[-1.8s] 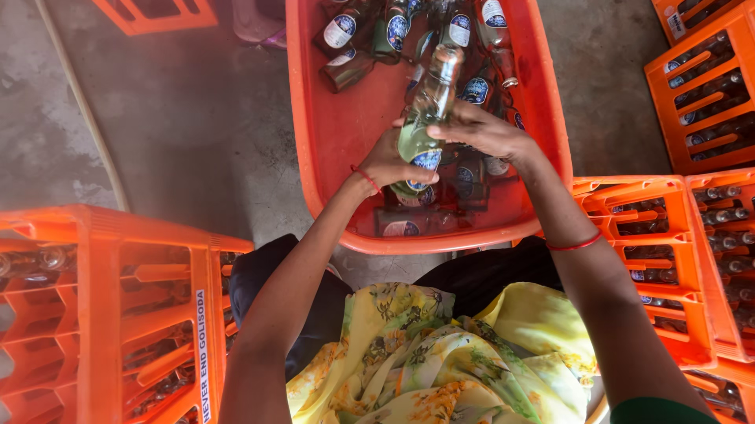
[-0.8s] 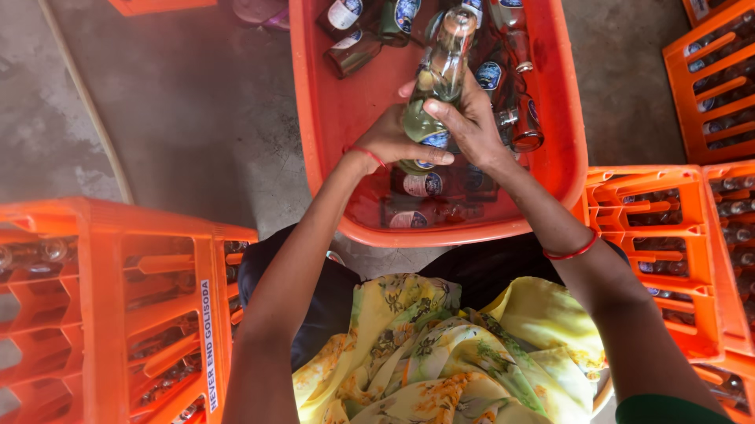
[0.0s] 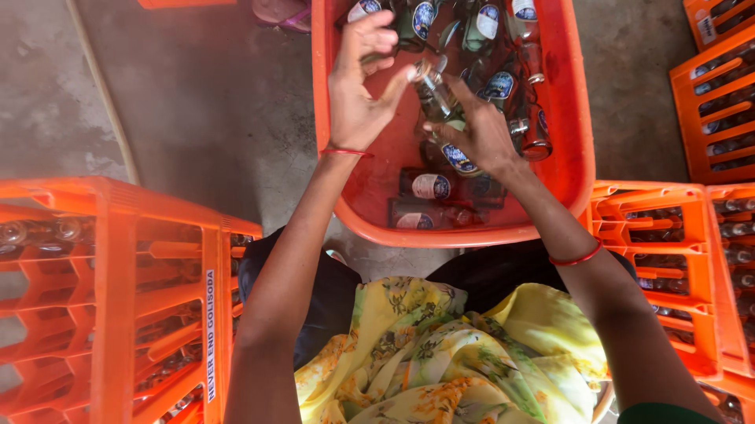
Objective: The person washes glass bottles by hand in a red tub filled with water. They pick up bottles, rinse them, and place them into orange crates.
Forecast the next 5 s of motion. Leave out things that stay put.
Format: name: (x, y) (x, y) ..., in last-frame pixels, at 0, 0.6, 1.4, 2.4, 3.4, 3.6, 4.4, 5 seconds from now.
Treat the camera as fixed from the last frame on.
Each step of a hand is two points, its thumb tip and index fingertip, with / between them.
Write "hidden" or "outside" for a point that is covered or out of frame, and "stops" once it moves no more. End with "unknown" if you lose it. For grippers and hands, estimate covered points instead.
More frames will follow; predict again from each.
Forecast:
clear glass soda bottle with blue label: (447, 120) (448, 134) (442, 143) (448, 158) (396, 134) (417, 62) (468, 74) (440, 101)
left hand: (412, 79)/(391, 54) (423, 102)/(411, 44) (400, 70)/(378, 38) (414, 73)/(398, 36) (379, 154)/(380, 148) (398, 139)/(366, 87) (440, 154)/(447, 130) (395, 51)/(401, 47)
right hand: (427, 128)/(441, 70) (430, 151)/(433, 93) (435, 162)/(425, 115) (425, 166)/(423, 115) (376, 112)/(398, 86) (401, 58)/(441, 19) (441, 117)/(493, 54) (447, 153)/(457, 87)

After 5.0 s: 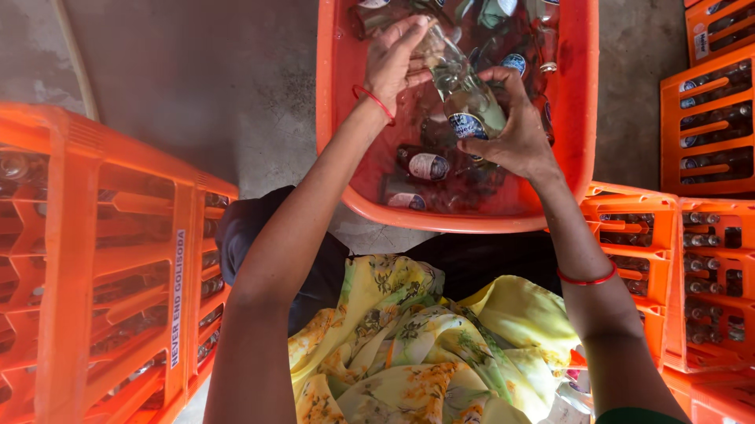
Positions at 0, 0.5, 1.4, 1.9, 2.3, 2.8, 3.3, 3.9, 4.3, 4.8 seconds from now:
clear glass soda bottle with blue label: (460, 88) (470, 86) (471, 97) (470, 98) (468, 97) (470, 99) (467, 100) (465, 102) (457, 98) (413, 114)
left hand: (420, 24)/(423, 20) (408, 18)/(400, 25) (414, 39)/(416, 46) (410, 47)/(415, 46) (404, 50)/(405, 46) (405, 48)/(411, 48) (407, 51)/(408, 49) (408, 53)/(403, 52) (399, 49)/(399, 46) (408, 41)/(412, 19)
right hand: (461, 146)/(483, 76) (480, 130)/(508, 53) (483, 135)/(503, 83) (480, 137)/(500, 88) (480, 137)/(499, 88) (479, 137)/(498, 89) (478, 139)/(496, 90) (474, 140)/(493, 91) (466, 138)/(486, 88) (393, 163)/(415, 84)

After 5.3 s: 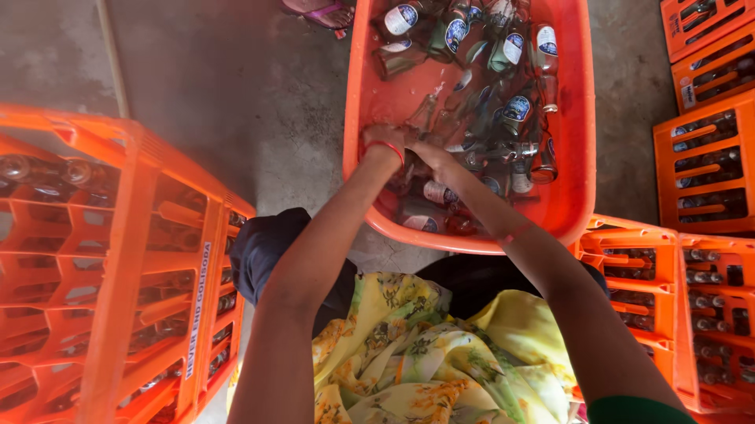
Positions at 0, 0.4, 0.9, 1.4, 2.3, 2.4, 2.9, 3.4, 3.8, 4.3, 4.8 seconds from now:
clear glass soda bottle with blue label: (415, 139) (469, 87) (488, 57) (487, 102) (520, 99) (501, 100) (498, 97) (484, 91) (474, 102) (502, 97) (489, 92)
left hand: (396, 143)/(400, 127) (390, 145)/(394, 123) (436, 121)/(425, 119) (462, 65)/(457, 77) (462, 79)/(458, 84) (443, 77)/(447, 85) (440, 70)/(442, 84) (428, 66)/(434, 76) (424, 76)/(432, 86) (448, 71)/(447, 62) (445, 61)/(445, 62)
right hand: (401, 142)/(401, 139) (448, 97)/(487, 61) (491, 72)/(532, 35) (577, 85)/(572, 66) (620, 82)/(593, 82) (587, 88)/(572, 78) (569, 84)/(578, 65) (564, 82)/(553, 76) (550, 90)/(548, 78) (577, 89)/(569, 76) (568, 80)/(558, 72)

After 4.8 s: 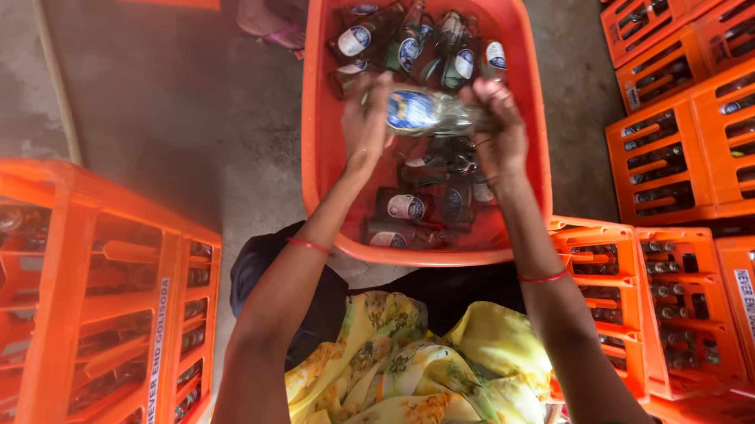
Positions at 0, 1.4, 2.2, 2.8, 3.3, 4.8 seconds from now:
clear glass soda bottle with blue label: (431, 113) (438, 115) (439, 145) (438, 144) (433, 119) (449, 123)
left hand: (382, 84)/(384, 84) (376, 99)/(387, 105) (386, 102)/(384, 98) (398, 115)/(399, 106) (383, 99)/(389, 105) (407, 105)/(415, 106)
right hand: (506, 101)/(496, 93) (520, 107)/(512, 88) (508, 109)/(499, 96) (509, 113)/(505, 100) (501, 116)/(492, 100) (527, 114)/(527, 89)

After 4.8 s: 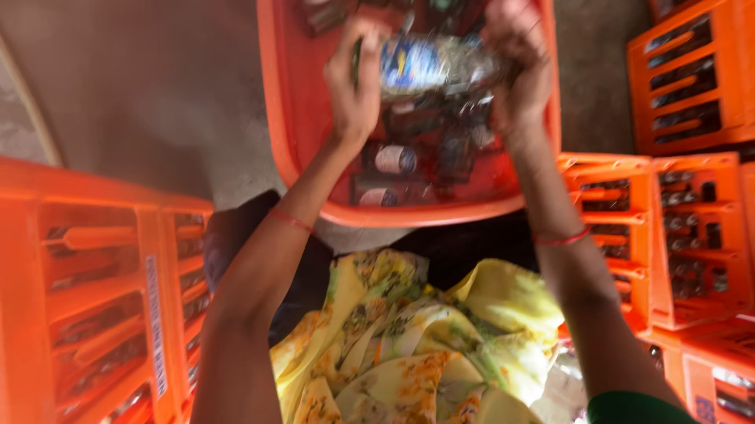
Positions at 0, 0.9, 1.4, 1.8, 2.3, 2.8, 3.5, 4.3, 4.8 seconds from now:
clear glass soda bottle with blue label: (434, 65) (426, 65) (440, 103) (433, 80) (434, 96) (428, 68) (417, 76) (427, 76) (425, 85)
left hand: (377, 48)/(390, 47) (367, 54)/(376, 51) (372, 85)/(381, 65) (358, 63)/(375, 60) (366, 55)/(378, 49) (359, 46)/(377, 50) (354, 38)/(372, 45) (351, 39)/(373, 67) (389, 69)/(372, 31)
right hand: (529, 44)/(528, 10) (519, 47)/(509, 21) (512, 58)/(505, 39) (510, 60)/(507, 31) (511, 51)/(501, 30) (510, 62)/(502, 38) (516, 64)/(528, 22) (503, 61)/(497, 39) (538, 42)/(515, 30)

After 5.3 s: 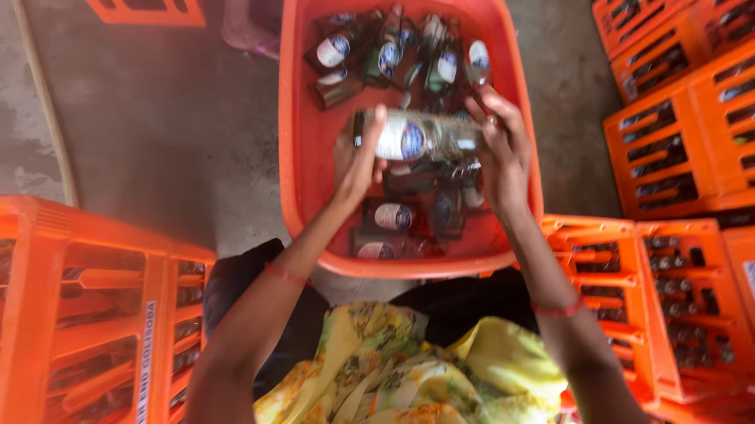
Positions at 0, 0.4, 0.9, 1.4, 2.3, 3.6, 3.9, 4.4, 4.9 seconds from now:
clear glass soda bottle with blue label: (419, 135) (426, 146) (431, 130) (413, 145) (419, 164) (394, 186) (394, 191) (400, 189) (402, 190)
left hand: (382, 108)/(386, 119) (372, 123)/(388, 134) (387, 144)/(414, 160) (391, 165)/(380, 177) (357, 190)/(346, 173) (318, 88)/(352, 97) (323, 97)/(354, 102) (318, 97)/(347, 102) (319, 97)/(347, 103)
right hand: (501, 122)/(502, 97) (485, 123)/(496, 90) (417, 169)/(433, 98) (419, 187)/(413, 123) (441, 192)/(434, 140) (398, 192)/(386, 184) (394, 190)/(392, 186) (403, 189)/(408, 182) (405, 185)/(405, 186)

